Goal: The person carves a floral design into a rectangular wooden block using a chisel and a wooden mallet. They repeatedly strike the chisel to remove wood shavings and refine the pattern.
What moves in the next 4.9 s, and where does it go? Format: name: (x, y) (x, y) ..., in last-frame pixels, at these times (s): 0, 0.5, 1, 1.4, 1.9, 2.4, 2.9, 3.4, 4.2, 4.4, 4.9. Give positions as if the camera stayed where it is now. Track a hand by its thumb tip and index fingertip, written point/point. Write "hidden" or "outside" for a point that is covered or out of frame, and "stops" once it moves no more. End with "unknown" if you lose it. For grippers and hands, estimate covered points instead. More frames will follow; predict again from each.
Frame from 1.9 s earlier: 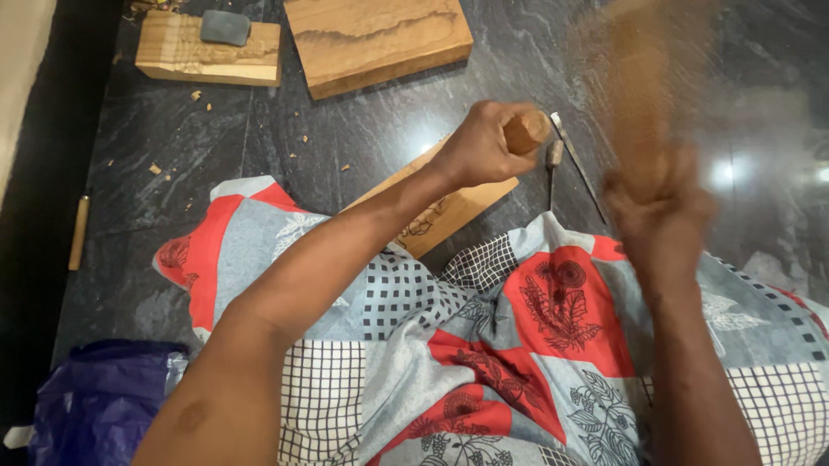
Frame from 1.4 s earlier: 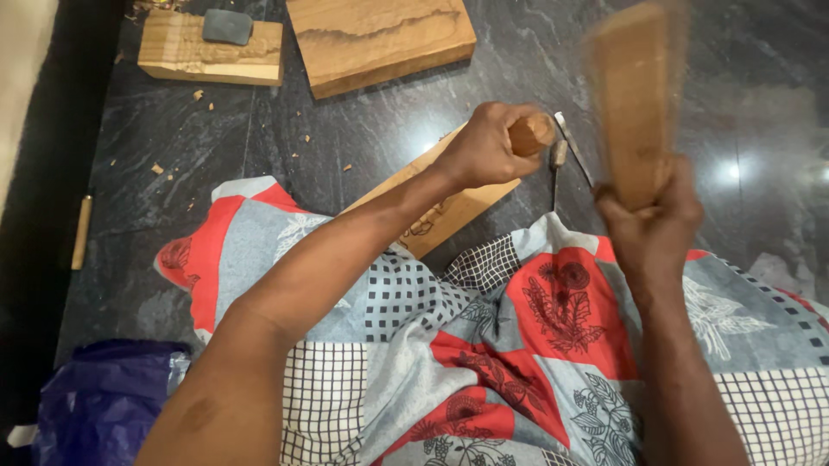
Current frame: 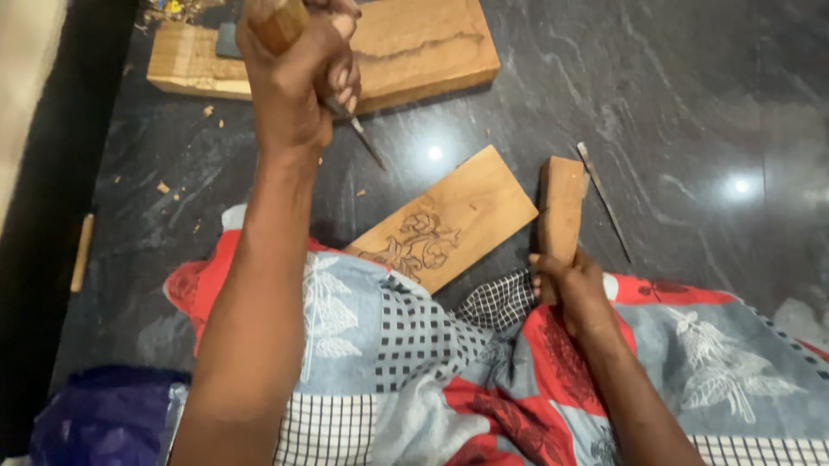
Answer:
wooden-handled carving chisel: (317, 80) (393, 93) (388, 111) (390, 113) (403, 122) (427, 156) (435, 168) (432, 163) (456, 168) (478, 176) (418, 166)
flat wooden mallet: (560, 227) (552, 221) (552, 222) (553, 223) (550, 219) (552, 219) (552, 218) (551, 218) outside (782, 150) (697, 174)
left hand: (341, 22)/(338, 20) (414, 46)/(410, 14) (412, 46)/(414, 47) (414, 50)/(416, 50) (426, 61)/(424, 50) (469, 135)/(453, 109) (467, 124)/(461, 131) (465, 117)/(457, 126) (492, 162)/(486, 155) (507, 169)/(501, 163) (442, 138)/(440, 132)
right hand: (535, 259)/(539, 251) (529, 252)/(531, 250) (530, 252)/(530, 250) (530, 252)/(530, 249) (529, 248)/(528, 246) (530, 247)/(529, 246) (530, 245)/(529, 245) (530, 245)/(529, 245) (816, 209)/outside (680, 197)/(732, 174) (646, 255)/(693, 256)

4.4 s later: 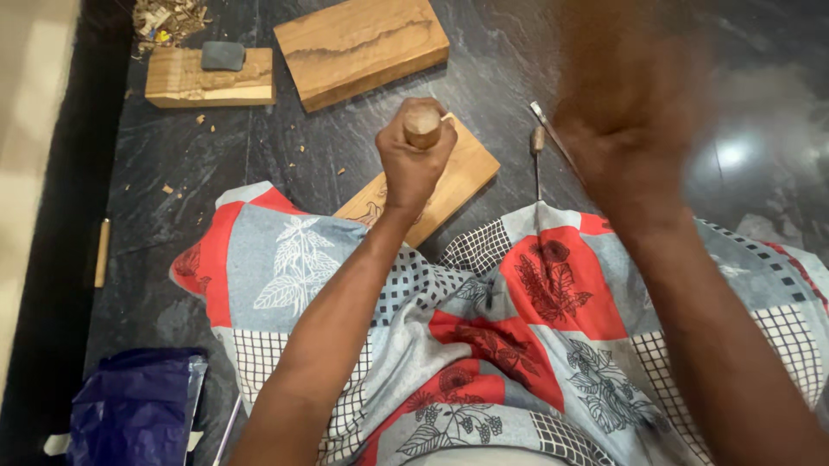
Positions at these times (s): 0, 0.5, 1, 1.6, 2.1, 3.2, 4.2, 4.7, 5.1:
wooden-handled carving chisel: (422, 129) (371, 129) (384, 130) (396, 128) (446, 132) (380, 135) (432, 140) (370, 142) (383, 137)
flat wooden mallet: (635, 45) (600, 94) (665, 98) (655, 101) hidden (625, 122) (700, 87) (610, 139) (617, 133)
left hand: (447, 120)/(440, 114) (387, 101)/(384, 95) (404, 107)/(401, 102) (419, 109)/(417, 103) (470, 129)/(462, 118) (403, 106)/(398, 106) (461, 138)/(454, 127) (393, 109)/(386, 107) (410, 106)/(403, 109)
right hand: (572, 104)/(605, 75) (575, 175)/(612, 167) (596, 176)/(644, 162) (590, 179)/(636, 172) (653, 146)/(707, 129) (569, 198)/(615, 194) (562, 135)/(586, 103) (569, 215)/(611, 200) (569, 212)/(615, 200)

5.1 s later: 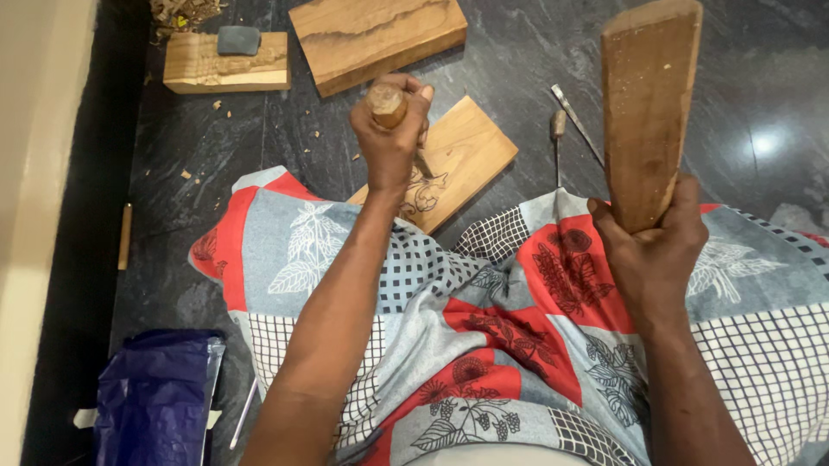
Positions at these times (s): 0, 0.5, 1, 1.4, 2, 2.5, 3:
wooden-handled carving chisel: (399, 126) (437, 121) (448, 137) (427, 131) (396, 122) (399, 122) (448, 128)
flat wooden mallet: (648, 116) (686, 108) (607, 96) (551, 88) (628, 98) (634, 99) (626, 98)
left hand: (427, 93)/(420, 96) (465, 120)/(462, 112) (471, 134)/(469, 120) (447, 120)/(447, 104) (425, 91)/(420, 90) (428, 93)/(424, 92) (474, 127)/(474, 114)
right hand: (594, 202)/(644, 187) (616, 198)/(671, 193) (661, 171)/(727, 143) (559, 182)/(596, 140) (575, 189)/(618, 171) stops

